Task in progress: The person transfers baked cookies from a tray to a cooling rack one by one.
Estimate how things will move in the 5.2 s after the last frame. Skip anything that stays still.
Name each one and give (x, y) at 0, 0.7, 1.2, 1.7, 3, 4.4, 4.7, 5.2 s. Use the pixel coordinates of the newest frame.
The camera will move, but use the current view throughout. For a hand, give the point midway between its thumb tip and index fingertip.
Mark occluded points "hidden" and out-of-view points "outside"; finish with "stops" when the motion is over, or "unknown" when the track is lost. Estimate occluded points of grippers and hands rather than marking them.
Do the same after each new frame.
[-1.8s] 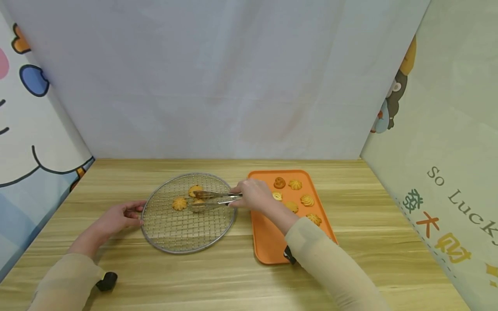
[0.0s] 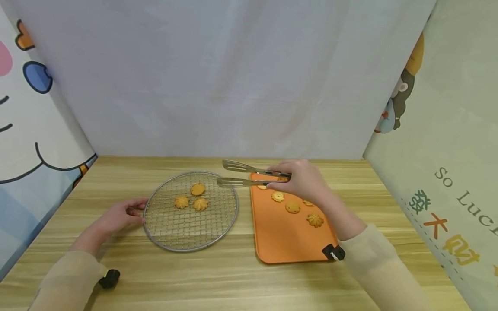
metal tongs: (253, 176) (280, 170) (302, 179) (317, 191) (319, 207) (318, 205) (315, 200) (308, 189)
round golden cookie: (293, 207) (293, 207) (293, 207) (293, 207) (293, 207) (290, 205) (288, 200) (279, 189)
right hand: (263, 177) (289, 176) (306, 186) (319, 197) (322, 207) (321, 205) (318, 201) (311, 190)

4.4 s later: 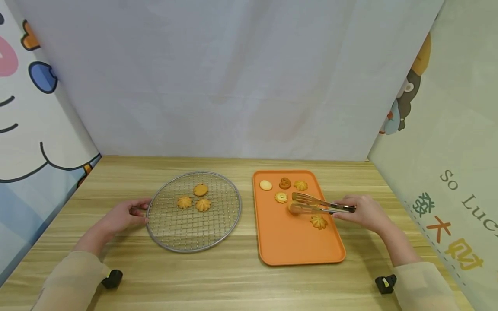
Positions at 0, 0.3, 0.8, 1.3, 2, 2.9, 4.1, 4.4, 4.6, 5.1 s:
metal tongs: (323, 206) (320, 201) (313, 190) (296, 179) (266, 172) (239, 178) (237, 189) (237, 189) (236, 187) (240, 184)
round golden cookie: (294, 206) (292, 201) (283, 191) (267, 179) (239, 172) (216, 178) (217, 191) stops
right hand: (326, 207) (323, 203) (316, 191) (302, 181) (274, 175) (248, 179) (244, 189) (244, 189) (245, 187) (249, 184)

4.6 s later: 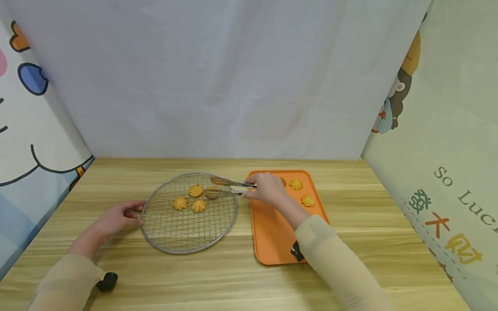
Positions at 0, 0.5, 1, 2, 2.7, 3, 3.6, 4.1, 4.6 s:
metal tongs: (232, 187) (235, 185) (243, 176) (271, 164) (301, 167) (314, 172) (332, 189) (334, 204) (338, 214)
right hand: (241, 188) (244, 184) (252, 178) (278, 169) (304, 173) (318, 177) (332, 192) (335, 204) (340, 212)

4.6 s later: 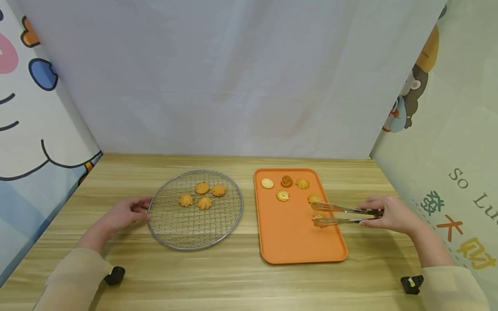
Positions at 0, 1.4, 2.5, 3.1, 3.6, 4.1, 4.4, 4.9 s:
metal tongs: (347, 215) (347, 213) (333, 192) (320, 176) (305, 163) (280, 159) (267, 158) (242, 162)
flower-shaped cookie: (321, 220) (315, 215) (300, 196) (286, 177) (270, 161) (248, 157) (234, 156) (212, 161)
right hand: (349, 214) (348, 211) (336, 193) (326, 178) (311, 168) (289, 163) (277, 162) (254, 165)

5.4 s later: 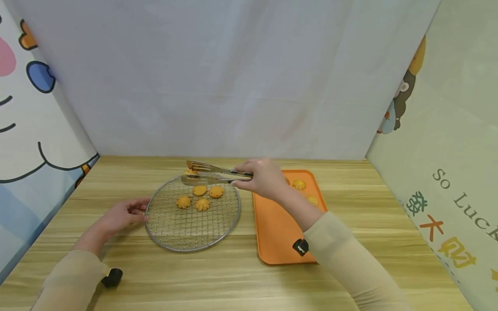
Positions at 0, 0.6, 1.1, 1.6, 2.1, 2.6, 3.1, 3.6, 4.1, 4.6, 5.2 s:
metal tongs: (218, 175) (200, 194) (192, 204) (189, 210) (189, 209) (199, 202) (213, 191) (230, 180) (253, 169) (278, 165) (300, 171)
flower-shaped cookie: (191, 175) (176, 195) (171, 206) (169, 215) stops
right hand: (231, 176) (214, 193) (205, 203) (203, 206) (204, 206) (212, 200) (225, 190) (241, 180) (263, 173) (285, 171) (304, 176)

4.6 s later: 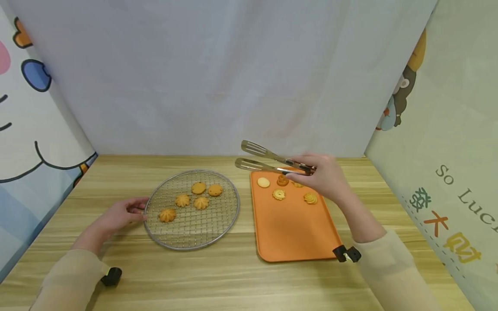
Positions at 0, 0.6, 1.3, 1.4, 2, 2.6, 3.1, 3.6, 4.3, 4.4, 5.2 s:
metal tongs: (275, 162) (298, 168) (306, 184) (307, 187) (305, 194) (304, 194) (304, 194) (304, 195) (304, 192) (304, 191) (302, 183)
pale swirl ring cookie: (279, 194) (279, 194) (279, 194) (279, 194) (279, 194) (279, 194) (277, 193) (278, 193) (276, 188) (277, 187) (270, 185)
right hand: (282, 168) (302, 173) (310, 189) (310, 191) (309, 197) (307, 196) (307, 196) (307, 196) (308, 193) (308, 193) (306, 186)

